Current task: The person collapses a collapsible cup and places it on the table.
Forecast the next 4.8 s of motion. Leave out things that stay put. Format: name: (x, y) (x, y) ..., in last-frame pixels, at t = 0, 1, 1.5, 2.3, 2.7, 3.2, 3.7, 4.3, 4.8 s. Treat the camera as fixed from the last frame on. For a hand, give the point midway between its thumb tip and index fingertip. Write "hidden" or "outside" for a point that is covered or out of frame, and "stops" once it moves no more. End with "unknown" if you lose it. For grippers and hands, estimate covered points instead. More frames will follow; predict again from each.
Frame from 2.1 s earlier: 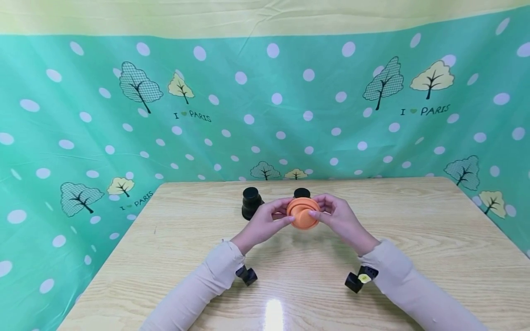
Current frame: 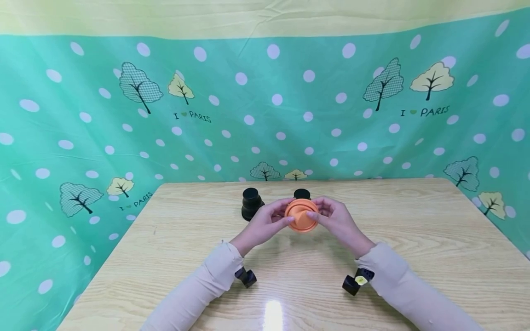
orange collapsible cup: (301, 215) (300, 223) (300, 228) (301, 220) (301, 220) (303, 221) (304, 222) (301, 219) (304, 223)
left hand: (293, 210) (295, 217) (294, 219) (290, 216) (290, 215) (292, 216) (293, 217) (291, 219) (293, 223)
right hand: (305, 210) (298, 218) (297, 223) (302, 214) (302, 213) (304, 215) stops

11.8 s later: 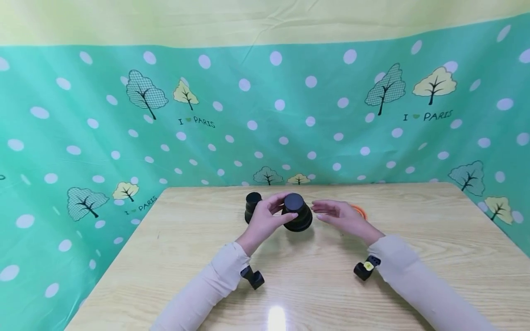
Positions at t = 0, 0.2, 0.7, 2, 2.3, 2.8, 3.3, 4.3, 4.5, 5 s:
black collapsible cup: (296, 212) (299, 214) (299, 215) (304, 229) (304, 230) (304, 228) (304, 224) (309, 216) (307, 216) (304, 225)
left hand: (292, 205) (294, 207) (297, 209) stops

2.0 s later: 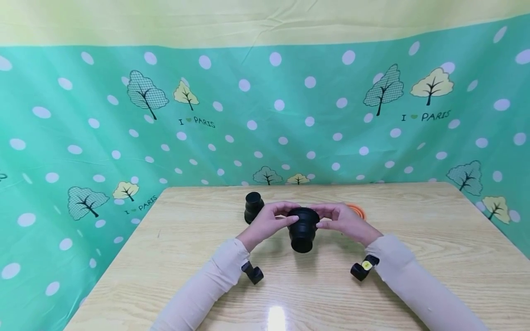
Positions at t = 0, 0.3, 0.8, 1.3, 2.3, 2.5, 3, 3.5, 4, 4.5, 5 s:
black collapsible cup: (303, 228) (303, 229) (303, 227) (303, 224) (308, 215) (306, 215) (303, 224) (302, 225) (308, 210) (307, 213) (303, 213)
left hand: (297, 213) (297, 215) (299, 214) (299, 213) (297, 209) (296, 208) (297, 211) (298, 210) (294, 200) stops
right hand: (309, 216) (307, 214) (305, 214) (305, 213) (311, 205) (310, 206) (303, 213) (302, 214) (313, 203) stops

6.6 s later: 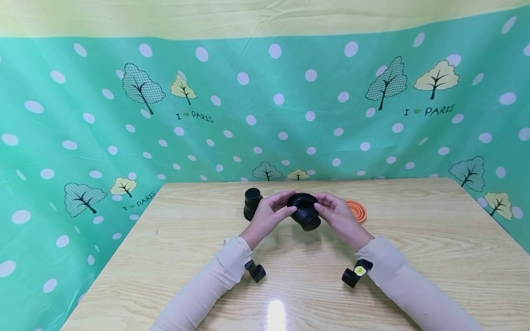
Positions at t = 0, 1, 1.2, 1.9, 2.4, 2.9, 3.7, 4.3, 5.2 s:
right hand: (310, 203) (303, 207) (300, 209) (303, 207) (308, 202) (308, 202) (305, 202) (303, 204) (304, 209)

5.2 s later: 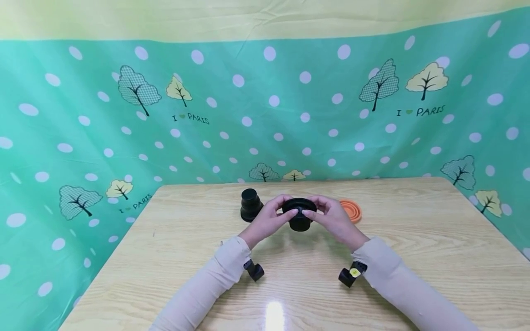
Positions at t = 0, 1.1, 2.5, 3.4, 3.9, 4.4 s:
left hand: (295, 208) (289, 200) (290, 205) (286, 201) (285, 201) (289, 206)
right hand: (300, 208) (301, 202) (290, 214) (298, 210) (294, 210) (290, 215)

